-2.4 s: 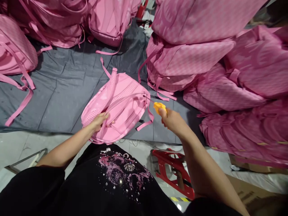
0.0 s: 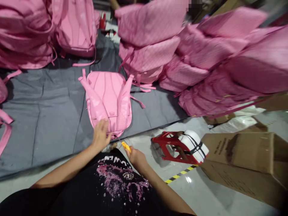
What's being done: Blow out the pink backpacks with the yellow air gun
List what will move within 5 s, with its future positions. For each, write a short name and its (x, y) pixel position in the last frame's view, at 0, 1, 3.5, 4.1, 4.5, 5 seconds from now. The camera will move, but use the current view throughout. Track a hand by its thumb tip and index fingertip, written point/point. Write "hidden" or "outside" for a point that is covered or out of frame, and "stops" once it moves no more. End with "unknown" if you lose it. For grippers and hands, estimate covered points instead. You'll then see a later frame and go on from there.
yellow air gun: (126, 147) (129, 145) (135, 128) (126, 122) (129, 124) (137, 123)
pink backpack: (108, 103) (103, 105) (118, 105) (117, 105) (119, 105) (122, 104)
left hand: (109, 129)/(108, 119) (121, 146)/(120, 144) (127, 107)/(130, 106) (128, 108)/(131, 107) (125, 103)/(126, 103) (129, 101)/(128, 102)
right hand: (128, 149)/(131, 151) (130, 148)/(130, 148) (133, 122)/(131, 127) (132, 118)/(128, 121) (131, 119)/(127, 124) (138, 119)/(138, 124)

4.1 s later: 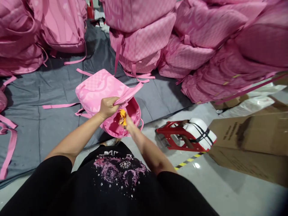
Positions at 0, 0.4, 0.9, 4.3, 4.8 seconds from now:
yellow air gun: (123, 116) (126, 118) (134, 116) (112, 119) (122, 112)
left hand: (116, 103)/(120, 101) (113, 99)/(115, 98) (117, 96)/(117, 96) (115, 97)/(114, 99) (113, 91)/(110, 88)
right hand: (129, 112)/(124, 116) (129, 113)/(124, 119) (135, 112)/(135, 118) (117, 118)/(117, 117) (121, 115)/(123, 113)

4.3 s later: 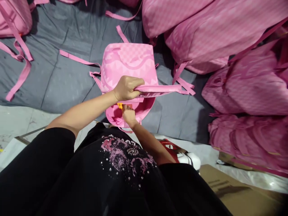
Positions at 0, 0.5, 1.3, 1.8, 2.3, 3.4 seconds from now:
yellow air gun: (121, 106) (135, 105) (145, 99) (155, 94) (157, 92) (150, 118)
pink backpack: (129, 81) (133, 83) (134, 77) (131, 79) stops
left hand: (141, 89)/(138, 89) (143, 79)/(140, 73) (129, 121)/(131, 116) (128, 122)/(130, 123) (129, 119)/(130, 118) (124, 62)/(119, 61)
right hand: (126, 108)/(127, 107) (132, 107)/(135, 106) unknown

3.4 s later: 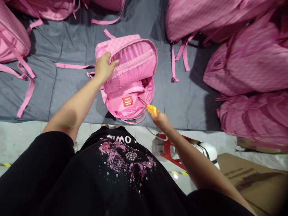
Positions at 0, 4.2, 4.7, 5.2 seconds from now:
yellow air gun: (152, 110) (168, 114) (139, 83) (117, 63)
pink backpack: (127, 77) (208, 86) stops
left hand: (116, 62)/(112, 63) (109, 98)/(100, 89) (90, 100)/(101, 103) unknown
right hand: (149, 112)/(151, 113) (164, 111)/(159, 114) (136, 86)/(138, 91) (115, 72)/(121, 76)

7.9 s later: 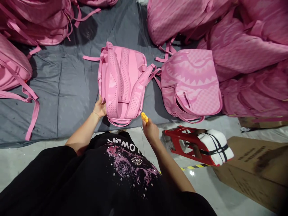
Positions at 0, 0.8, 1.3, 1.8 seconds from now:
yellow air gun: hidden (139, 136) (142, 128) (145, 134)
pink backpack: (122, 84) (125, 84) (133, 76) (139, 78)
left hand: (100, 93)/(111, 96) (112, 102)/(111, 100) (135, 99)/(141, 85) (135, 124)/(136, 120)

